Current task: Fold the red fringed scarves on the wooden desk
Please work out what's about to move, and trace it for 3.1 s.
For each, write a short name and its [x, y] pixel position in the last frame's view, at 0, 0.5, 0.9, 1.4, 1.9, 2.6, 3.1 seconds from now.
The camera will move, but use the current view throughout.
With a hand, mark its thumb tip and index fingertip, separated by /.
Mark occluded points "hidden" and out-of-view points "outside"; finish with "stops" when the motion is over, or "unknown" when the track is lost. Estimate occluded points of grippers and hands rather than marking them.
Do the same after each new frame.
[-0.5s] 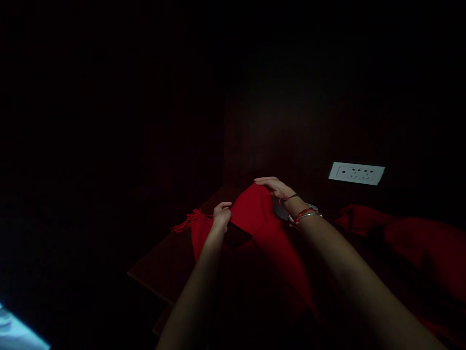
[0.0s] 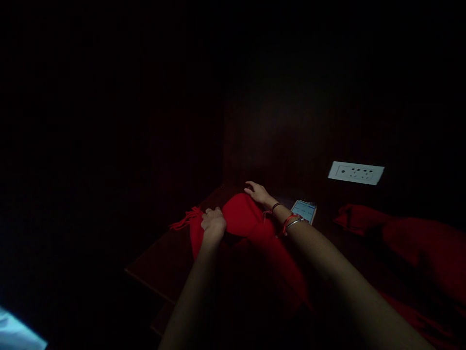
red fringed scarf: [249, 233] [248, 239] [249, 245] [249, 245] [254, 237] [265, 228] [292, 259]
left hand: [217, 216]/[219, 212] [249, 234]/[235, 217] [245, 219]/[236, 208] [253, 215]/[249, 205] unknown
right hand: [245, 189]/[245, 183] [261, 208]/[256, 200] [256, 217]/[255, 204] [262, 242]/[261, 222] [265, 213]/[264, 200] [269, 189]/[264, 181] [321, 243]/[313, 243]

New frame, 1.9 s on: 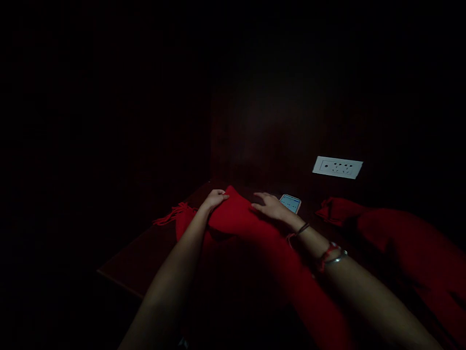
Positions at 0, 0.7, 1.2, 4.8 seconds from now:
red fringed scarf: [240, 231] [251, 222] [275, 251] [257, 250]
right hand: [251, 207]/[251, 195] [255, 183]/[251, 175] [303, 234]/[295, 234] [267, 213]/[261, 208]

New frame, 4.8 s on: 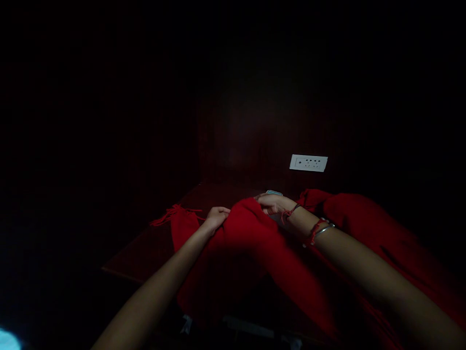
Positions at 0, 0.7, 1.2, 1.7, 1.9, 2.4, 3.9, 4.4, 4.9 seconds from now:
left hand: [228, 217]/[234, 214] [230, 214]/[233, 215] [231, 210]/[236, 208] [235, 212]/[235, 202] [230, 203]/[230, 200] [236, 200]/[233, 202] [230, 197]/[233, 196] [236, 213]/[236, 215] [240, 209]/[235, 205]
right hand: [250, 206]/[245, 202] [256, 200]/[253, 197] [249, 214]/[243, 211] [255, 216]/[246, 220] [249, 211]/[244, 215] [239, 210]/[240, 213] [255, 198]/[249, 197] [262, 200]/[258, 200] [263, 220]/[258, 194]

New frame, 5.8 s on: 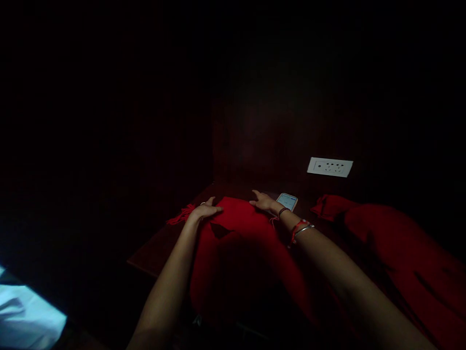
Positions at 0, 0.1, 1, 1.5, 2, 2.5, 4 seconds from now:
red fringed scarf: [242, 238] [241, 238] [240, 245] [259, 238] [260, 227] [260, 232] [257, 231]
left hand: [224, 208]/[214, 197] [226, 206]/[215, 199] [235, 218]/[228, 207] [243, 209]/[240, 209] [247, 200]/[248, 193] [243, 210]/[249, 203] [245, 199]/[241, 203]
right hand: [250, 201]/[251, 190] [249, 203]/[250, 197] [253, 235]/[255, 219] [267, 210]/[270, 206] [267, 203]/[262, 198] [267, 207]/[265, 209] unknown

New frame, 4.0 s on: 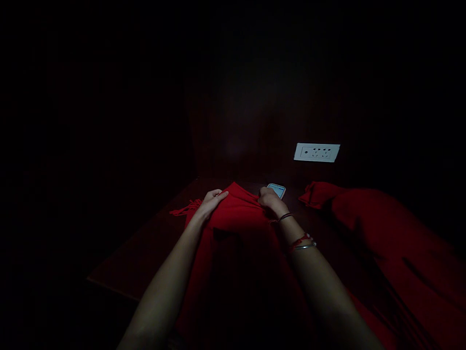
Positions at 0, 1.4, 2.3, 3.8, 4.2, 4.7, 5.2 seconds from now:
red fringed scarf: [240, 228] [232, 229] [237, 243] [271, 266] [273, 265] [275, 256] [281, 257]
left hand: [227, 194]/[223, 199] [222, 201]/[223, 196] [232, 216]/[227, 202] [286, 231]/[295, 226] [257, 228]/[263, 221] [257, 228]/[260, 230] [255, 233]/[254, 235]

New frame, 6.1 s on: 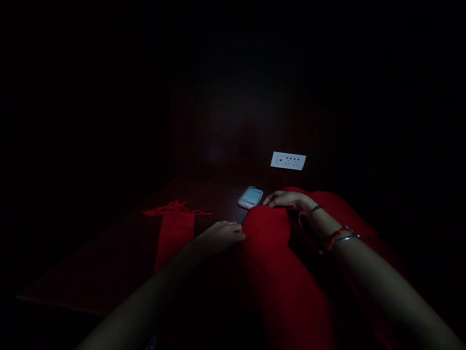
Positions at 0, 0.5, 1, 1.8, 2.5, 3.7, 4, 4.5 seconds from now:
red fringed scarf: [262, 253] [262, 254] [256, 250] [258, 253] [242, 232] [221, 251] stops
left hand: [239, 238]/[240, 242] [239, 242]/[241, 244] [235, 229]/[236, 231] [238, 238]/[245, 223] [221, 200]/[222, 192] [222, 228]/[219, 214] [217, 229]/[215, 213] [216, 227]/[214, 215]

